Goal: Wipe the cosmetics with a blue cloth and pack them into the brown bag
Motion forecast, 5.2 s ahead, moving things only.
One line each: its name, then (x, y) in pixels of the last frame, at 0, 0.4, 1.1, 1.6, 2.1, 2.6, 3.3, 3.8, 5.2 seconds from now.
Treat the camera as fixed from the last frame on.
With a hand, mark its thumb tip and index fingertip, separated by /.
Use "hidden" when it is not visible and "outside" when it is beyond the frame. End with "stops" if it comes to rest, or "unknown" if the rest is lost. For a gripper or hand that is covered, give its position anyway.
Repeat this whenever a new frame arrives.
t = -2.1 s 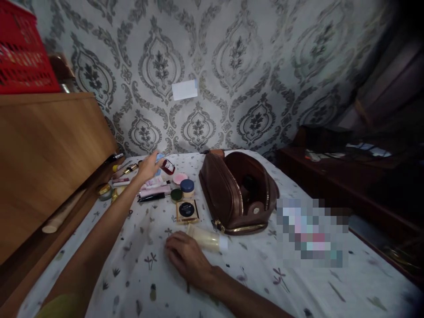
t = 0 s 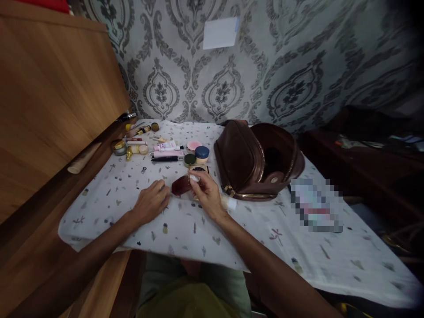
blue cloth: hidden (161, 207) (176, 181) (166, 185) (172, 187) (177, 187) (168, 195) (179, 177) (170, 212)
dark red bottle with white cap: (184, 185) (184, 184) (184, 184) (183, 185) (185, 185) (186, 184) (183, 185) (182, 188) (187, 196)
left hand: (167, 194)/(166, 198) (154, 215)/(172, 199) (181, 177)/(183, 178) (171, 182)/(173, 178) (175, 184)/(177, 186) (179, 185)/(181, 183) (169, 193)/(169, 194) (181, 175)/(183, 174) (171, 208)/(173, 207)

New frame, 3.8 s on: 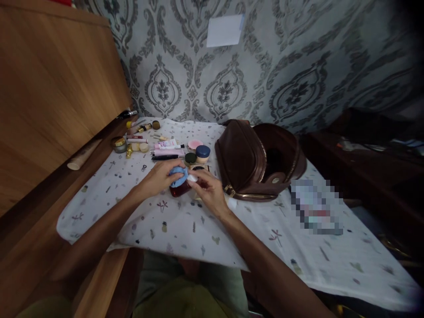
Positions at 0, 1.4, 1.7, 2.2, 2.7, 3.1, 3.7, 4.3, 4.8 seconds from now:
blue cloth: (179, 176) (169, 210) (179, 190) (176, 212) (183, 196) (174, 193) (177, 207) (179, 200) (174, 205)
dark red bottle with white cap: (182, 186) (187, 195) (185, 200) (190, 196) (191, 198) (190, 197) (191, 196) (192, 187) (191, 191)
left hand: (182, 173)/(183, 172) (171, 207)/(173, 206) (181, 188)/(183, 186) (175, 208)/(179, 207) (184, 192)/(184, 193) (179, 191)/(178, 191) (182, 205)/(180, 198) (185, 197)/(183, 190) (187, 183)/(189, 180)
right hand: (188, 181)/(185, 173) (189, 180)/(188, 175) (188, 181)/(186, 176) (191, 179)/(189, 176) (192, 178)/(188, 176) (189, 181)/(186, 177) (192, 178)/(187, 174) (196, 173)/(195, 167) (194, 176)/(190, 170)

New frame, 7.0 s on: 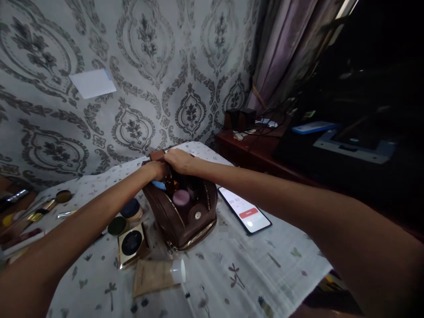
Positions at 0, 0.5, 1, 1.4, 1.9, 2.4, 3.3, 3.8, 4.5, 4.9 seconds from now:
blue cloth: (159, 185) (158, 186) (161, 176) (132, 205) (128, 281) (154, 283) (126, 273) (104, 297) (148, 286) (130, 294)
beige tube with white cap: (158, 276) (158, 276) (158, 276) (158, 276) (155, 275) (167, 274) (145, 280) (143, 278) (161, 274) (154, 281)
left hand: (166, 181)/(170, 175) (166, 182)/(170, 175) (167, 168)/(169, 167) (138, 184)/(140, 182) (127, 273)/(133, 253) (140, 296)/(153, 269) (119, 267)/(120, 282) (99, 265)/(110, 267) (152, 298)/(147, 271) (136, 296)/(140, 272)
right hand: (168, 163)/(166, 164) (169, 163)/(167, 164) (171, 160)/(168, 157) (172, 178)/(161, 172) (161, 286)/(149, 273) (171, 292)/(163, 273) (150, 307)/(145, 284) (147, 312)/(141, 291) (147, 303)/(155, 279) outside/(154, 286)

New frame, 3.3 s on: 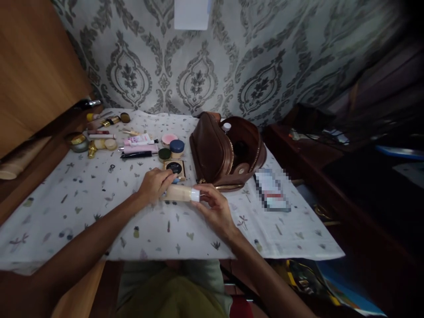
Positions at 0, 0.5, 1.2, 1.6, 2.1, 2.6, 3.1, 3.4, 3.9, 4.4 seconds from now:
blue cloth: (176, 180) (162, 184) (188, 194) (178, 191) (231, 148) (228, 131) (221, 132) stops
beige tube with white cap: (180, 193) (179, 191) (191, 196) (194, 195) (275, 145) (283, 115) (248, 125) (237, 131) (234, 130) (231, 129)
left hand: (175, 174)/(168, 184) (165, 165)/(165, 172) (189, 201)/(189, 186) (183, 193)/(187, 183) (234, 152)/(236, 139) (235, 133)/(232, 127) (230, 131)/(225, 131) stops
right hand: (192, 201)/(192, 189) (192, 202)/(191, 191) (192, 198)/(196, 192) (201, 203)/(203, 191) (284, 152)/(281, 136) (287, 116)/(289, 110) (249, 125)/(246, 117) (237, 129)/(234, 123) (227, 130)/(226, 125) (231, 133)/(227, 125)

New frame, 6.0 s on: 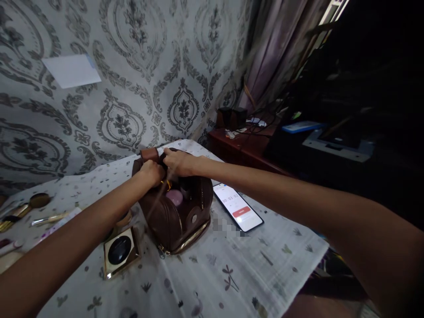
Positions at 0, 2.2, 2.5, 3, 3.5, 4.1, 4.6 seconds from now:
blue cloth: hidden (141, 180) (121, 239) (100, 282) (57, 305) (57, 309) (34, 300)
left hand: (160, 179)/(161, 179) (144, 175)/(149, 173) (127, 217)/(134, 210) (100, 266)/(111, 249) (49, 278)/(61, 263) (38, 276)/(53, 258) (11, 282)/(32, 256)
right hand: (169, 168)/(170, 168) (181, 183)/(175, 180) (185, 189)/(174, 183) (185, 189)/(173, 182) (165, 185)/(163, 178) outside outside

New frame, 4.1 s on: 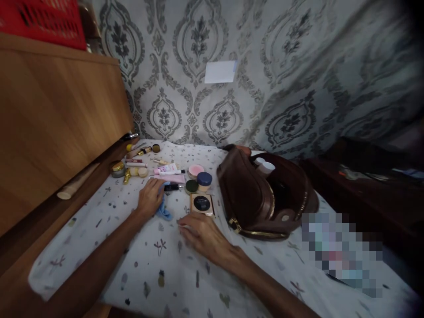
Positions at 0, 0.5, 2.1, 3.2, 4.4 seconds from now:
blue cloth: (163, 209) (153, 197) hidden (175, 209) (174, 164)
small round dark gold jar: (156, 148) (156, 148) (156, 148) (156, 148) (182, 156)
left hand: (162, 187)/(167, 183) (150, 181)/(157, 175) unknown
right hand: (181, 227)/(176, 227) (169, 225)/(165, 226) (173, 227)/(165, 226) (178, 224)/(179, 205) (181, 227)/(175, 214)

